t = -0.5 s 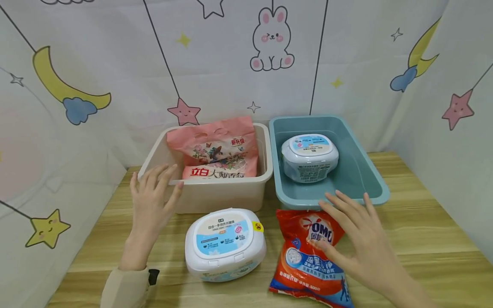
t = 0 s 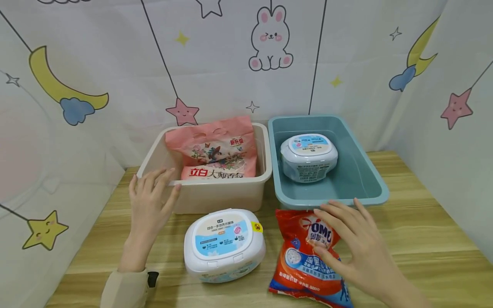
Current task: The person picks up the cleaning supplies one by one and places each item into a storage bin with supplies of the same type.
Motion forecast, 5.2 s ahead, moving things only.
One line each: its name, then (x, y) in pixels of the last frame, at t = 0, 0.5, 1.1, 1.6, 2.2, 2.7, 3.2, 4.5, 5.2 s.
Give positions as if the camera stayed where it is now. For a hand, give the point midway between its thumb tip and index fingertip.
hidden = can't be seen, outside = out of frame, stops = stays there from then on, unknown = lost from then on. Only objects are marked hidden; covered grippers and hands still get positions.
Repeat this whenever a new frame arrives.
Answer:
right hand: (309, 227) (305, 240) (302, 249) (301, 258) (300, 267) (299, 272) (300, 276) (304, 271) (303, 279)

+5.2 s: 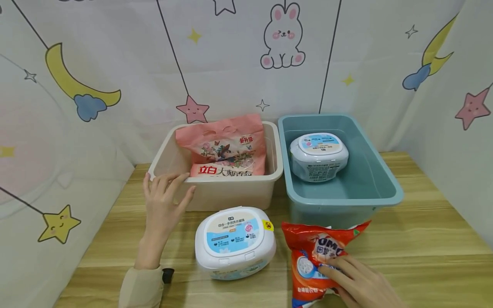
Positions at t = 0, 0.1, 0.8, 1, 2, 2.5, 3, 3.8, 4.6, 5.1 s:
red OMO detergent bag: (322, 261) (322, 261) (322, 258) (323, 258) (325, 246) (325, 230) (320, 208) (308, 170) (281, 127) (264, 115)
right hand: (314, 278) (315, 279) (318, 281) (320, 281) (329, 276) (330, 260) (328, 236) (315, 195) (287, 148) (268, 133)

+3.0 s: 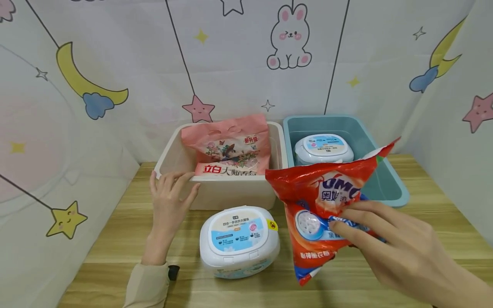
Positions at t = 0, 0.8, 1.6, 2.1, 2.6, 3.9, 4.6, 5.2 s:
red OMO detergent bag: (327, 208) (315, 170) (287, 127) (270, 115) (258, 114) (248, 138) (248, 146) (245, 151)
right hand: (334, 236) (321, 194) (294, 148) (275, 133) (260, 128) (243, 142) (239, 150) (238, 158)

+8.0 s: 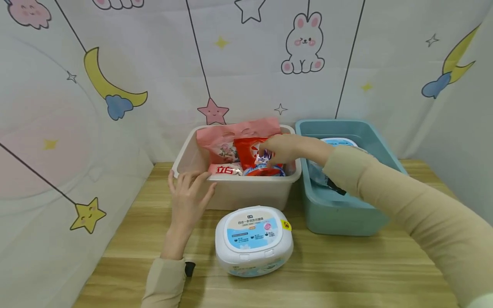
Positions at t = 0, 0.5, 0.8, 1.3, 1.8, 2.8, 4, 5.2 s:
left hand: (210, 179) (210, 179) (209, 179) (210, 179) (209, 180) (218, 182) (249, 201) (264, 221)
right hand: (259, 163) (264, 161) (267, 163) (283, 162) (298, 163) (327, 170) (389, 168) (409, 178)

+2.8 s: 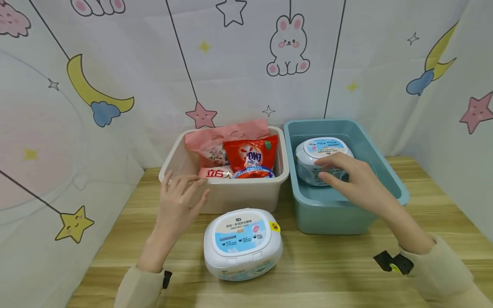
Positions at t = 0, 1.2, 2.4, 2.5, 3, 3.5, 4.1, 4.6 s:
left hand: (205, 185) (236, 203) (251, 223) (251, 225) (251, 226) (256, 229) (258, 233) (257, 238)
right hand: (312, 170) (372, 166) (394, 176) (392, 177) (388, 177) (383, 176) (387, 178) (388, 179)

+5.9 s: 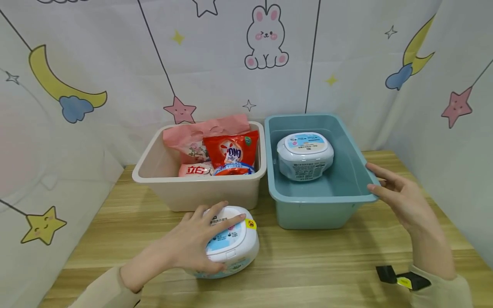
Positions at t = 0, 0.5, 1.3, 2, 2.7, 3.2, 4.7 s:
white laundry pod tub with yellow sticker: (220, 241) (220, 242) (226, 241) (236, 236) (239, 237) (238, 231) (240, 189)
left hand: (233, 238) (233, 238) (236, 240) (245, 237) (247, 241) (247, 237) (247, 191)

